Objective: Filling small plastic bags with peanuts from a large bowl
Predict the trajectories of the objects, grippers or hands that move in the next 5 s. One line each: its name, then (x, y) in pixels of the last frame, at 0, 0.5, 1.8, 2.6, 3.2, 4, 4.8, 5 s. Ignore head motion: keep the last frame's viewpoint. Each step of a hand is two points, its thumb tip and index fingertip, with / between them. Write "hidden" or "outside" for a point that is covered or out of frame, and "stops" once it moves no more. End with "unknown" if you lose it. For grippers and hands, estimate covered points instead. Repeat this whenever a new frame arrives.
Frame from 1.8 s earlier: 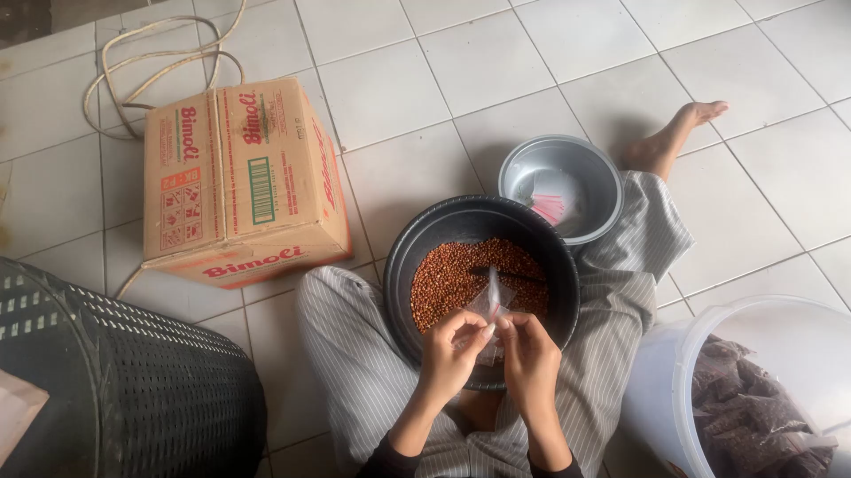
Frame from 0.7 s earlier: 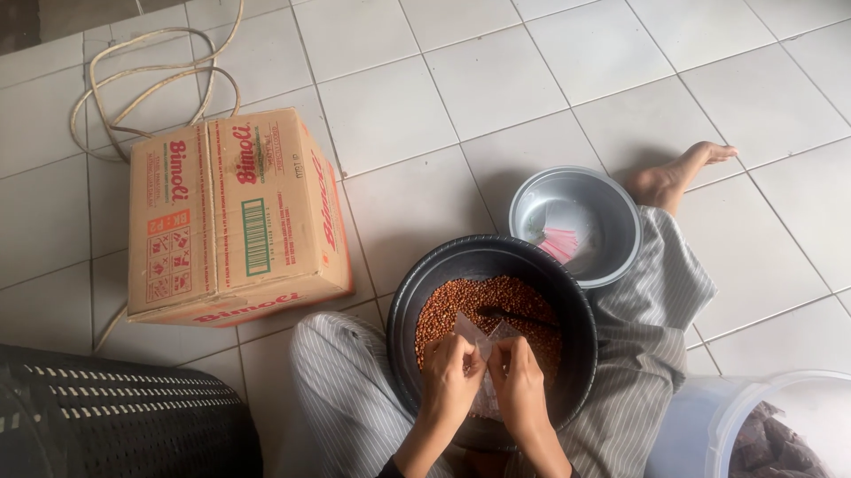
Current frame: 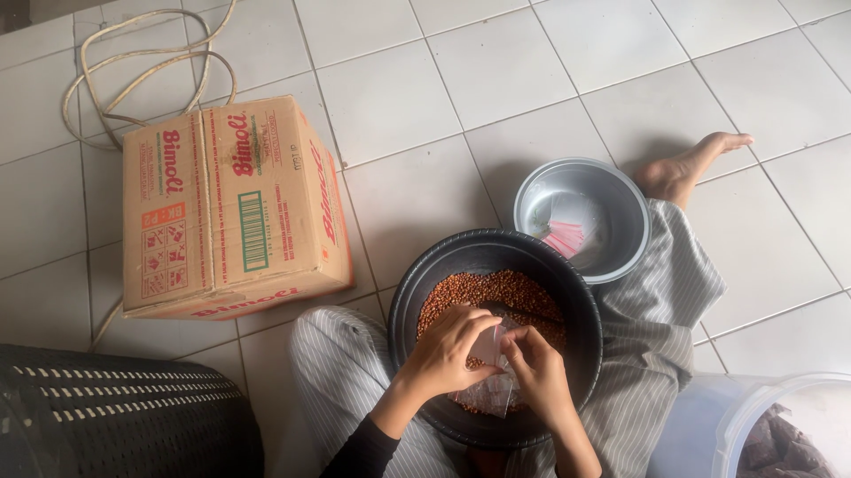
small clear zip bag: (489, 343) (487, 341) (478, 344) (437, 326) (420, 313) (420, 312) (447, 331) (446, 338)
black plastic spoon: (515, 312) (515, 312) (515, 312) (508, 306) (498, 295) (459, 351) (475, 294) (469, 307)
left hand: (507, 367)/(498, 320) (505, 359)/(488, 315) (493, 354)/(488, 346) (439, 307)/(452, 306) (404, 306)/(432, 290) (408, 305)/(432, 289) (453, 325)/(462, 311) (452, 326)/(465, 319)
right hand: (503, 341)/(503, 347) (513, 339)/(513, 325) (495, 336)/(484, 315) (521, 313)/(528, 303) (515, 307)/(518, 297) (473, 343)/(467, 344) (505, 285)/(498, 283) (496, 293)/(484, 300)

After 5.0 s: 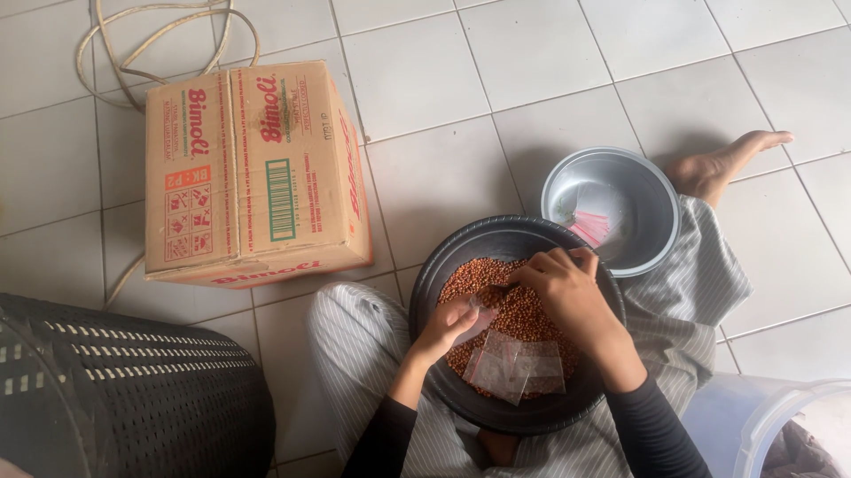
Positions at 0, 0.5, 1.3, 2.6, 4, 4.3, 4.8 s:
small clear zip bag: (473, 320) (467, 320) (442, 299) (468, 315) (449, 308) stops
black plastic spoon: (500, 291) (492, 287) (493, 306) (518, 285) (529, 266) (495, 299) (500, 314)
left hand: (482, 309)/(493, 303) (466, 302)/(490, 298) (422, 279)/(455, 267) (465, 293)/(495, 303) (431, 283)/(474, 283) stops
right hand: (531, 278)/(517, 284) (522, 277)/(518, 279) (506, 308)/(505, 304) (541, 280)/(538, 280) (544, 284)/(549, 276) (500, 306)/(500, 299) (509, 310)/(507, 310)

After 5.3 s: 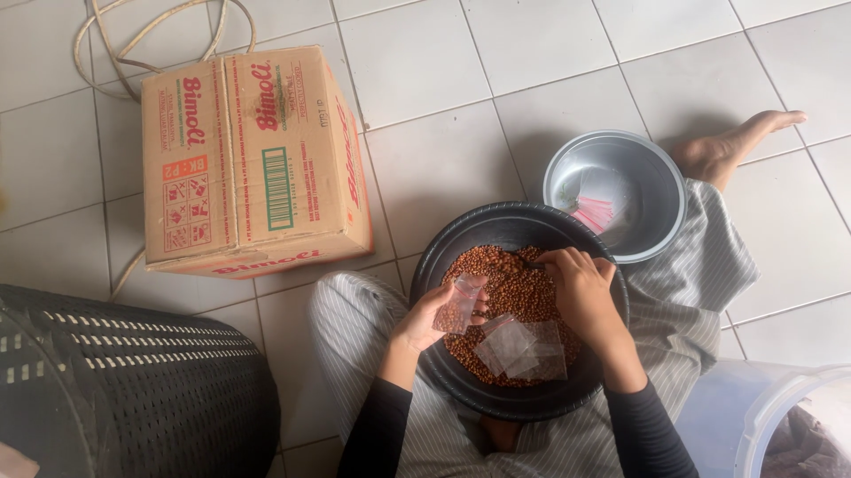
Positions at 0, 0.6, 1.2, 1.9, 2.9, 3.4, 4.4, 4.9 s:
small clear zip bag: (460, 304) (460, 310) (456, 308) (453, 299) (454, 301) (459, 311) (449, 305) (444, 294)
black plastic spoon: (528, 268) (500, 279) (481, 280) (503, 285) (529, 278) (505, 280) (517, 249) (490, 292)
left hand: (454, 283)/(485, 280) (459, 291)/(480, 296) (448, 279)/(483, 280) (440, 278)/(475, 273) (446, 281)/(476, 276) (457, 289)/(478, 295) (439, 290)/(474, 283) (424, 269)/(466, 264)
right hand: (546, 267)/(542, 265) (526, 278)/(518, 276) (512, 282)/(502, 276) (525, 294)/(524, 288) (542, 278)/(536, 277) (525, 281)/(518, 278) (537, 259)/(536, 254) (501, 302)/(498, 299)

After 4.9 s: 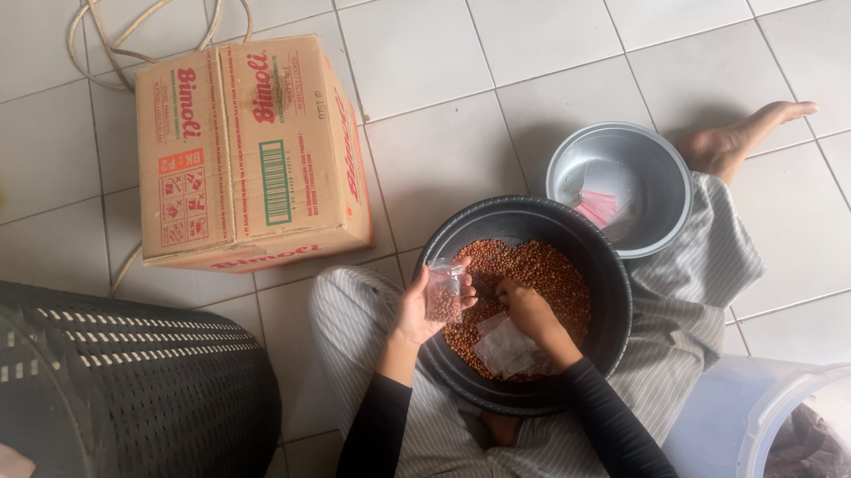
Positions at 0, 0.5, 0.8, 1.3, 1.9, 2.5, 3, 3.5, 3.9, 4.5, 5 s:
small clear zip bag: (444, 291) (447, 294) (460, 308) (465, 321) (462, 331) (446, 289) (453, 292) (463, 309) (456, 308) stops
black plastic spoon: (491, 288) (508, 297) (524, 269) (488, 298) (517, 246) (479, 313) (526, 295) (504, 279) (480, 285) (511, 280) (499, 311)
left hand: (423, 265)/(467, 260) (430, 267)/(473, 263) (456, 288)/(493, 289) (467, 294)/(496, 308) (448, 314)/(485, 336) (428, 264)/(465, 258) (438, 266)/(476, 262) (465, 287)/(491, 292) (449, 286)/(480, 288) (443, 287)/(482, 276) (432, 274)/(481, 287)
right hand: (502, 298)/(499, 294) (518, 297)/(518, 295) (551, 273)/(549, 270) (513, 300)/(506, 293) (535, 259)/(541, 255) (487, 309)/(485, 308) (539, 289)/(536, 291) (521, 274)/(526, 274) (502, 289)/(501, 281) (526, 278)/(534, 276) (505, 305)/(507, 306)

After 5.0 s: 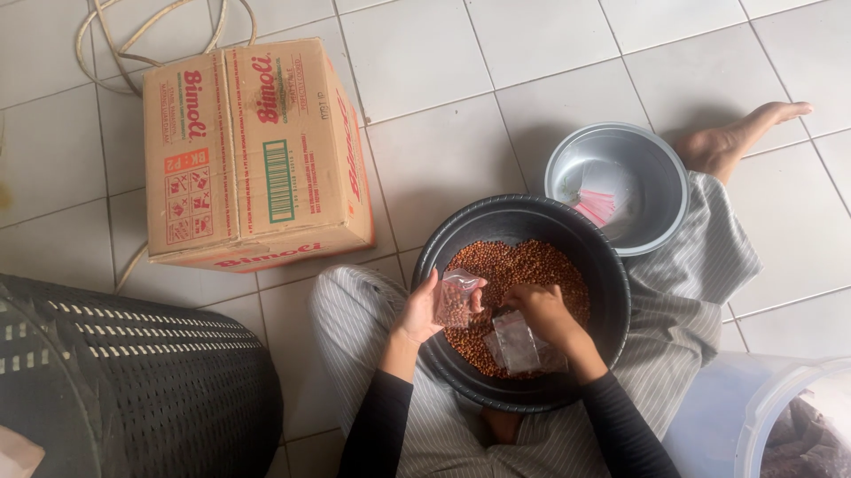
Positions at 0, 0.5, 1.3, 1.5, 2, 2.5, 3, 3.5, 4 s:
small clear zip bag: (455, 299) (464, 303) (509, 290) (515, 280) (509, 283) (507, 284) (512, 281) (534, 270) (763, 352)
black plastic spoon: (500, 308) (494, 276) (513, 264) stops
left hand: (434, 269)/(482, 282) (460, 284)/(487, 293) (504, 287)/(528, 276) (511, 275)/(527, 265) (497, 278)/(498, 269) (497, 278)/(495, 278) (506, 275)/(503, 275) (522, 286)/(518, 273) (750, 370)/(754, 339)
right hand: (506, 302)/(508, 303) (519, 281)/(519, 275) (522, 286)/(523, 275) (524, 270)/(525, 268) (514, 274)/(518, 271) (512, 277)/(519, 276) (502, 290)/(511, 265) (523, 285)/(538, 279) (740, 381)/(753, 362)

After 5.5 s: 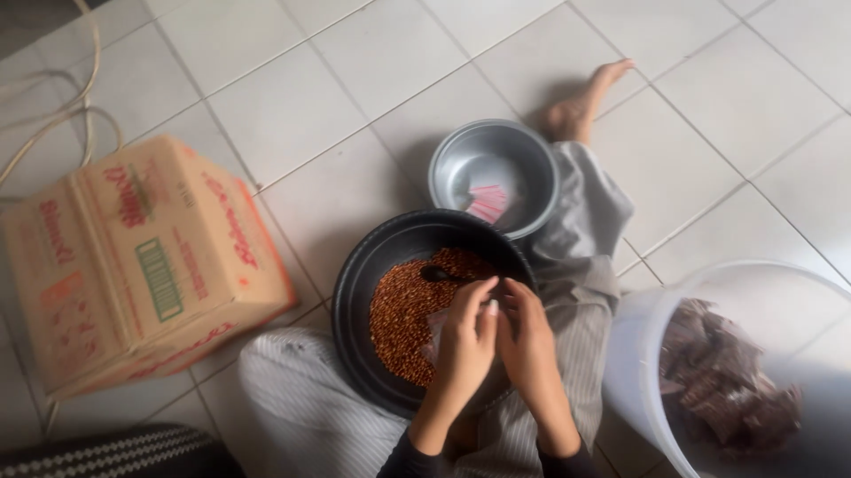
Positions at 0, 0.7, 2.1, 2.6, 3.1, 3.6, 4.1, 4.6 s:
black plastic spoon: (445, 276) (445, 276) (445, 276) (445, 276) (445, 276) (445, 274) (458, 249) (429, 284)
small clear zip bag: hidden (434, 331) (418, 304) (409, 313) (412, 319) (377, 309) (354, 307) (359, 304)
left hand: (491, 306)/(494, 280) (416, 314)/(419, 299) (410, 279)/(411, 285) (409, 280)/(435, 290) (410, 283)/(430, 304) (385, 295)/(381, 287) (319, 298)/(350, 271) (328, 295)/(360, 271)
right hand: (500, 315)/(509, 281) (430, 306)/(435, 307) (425, 273)/(421, 283) (411, 284)/(413, 286) (413, 288)/(414, 287) (445, 285)/(454, 274) (453, 269)/(458, 259) (420, 303)/(424, 295)

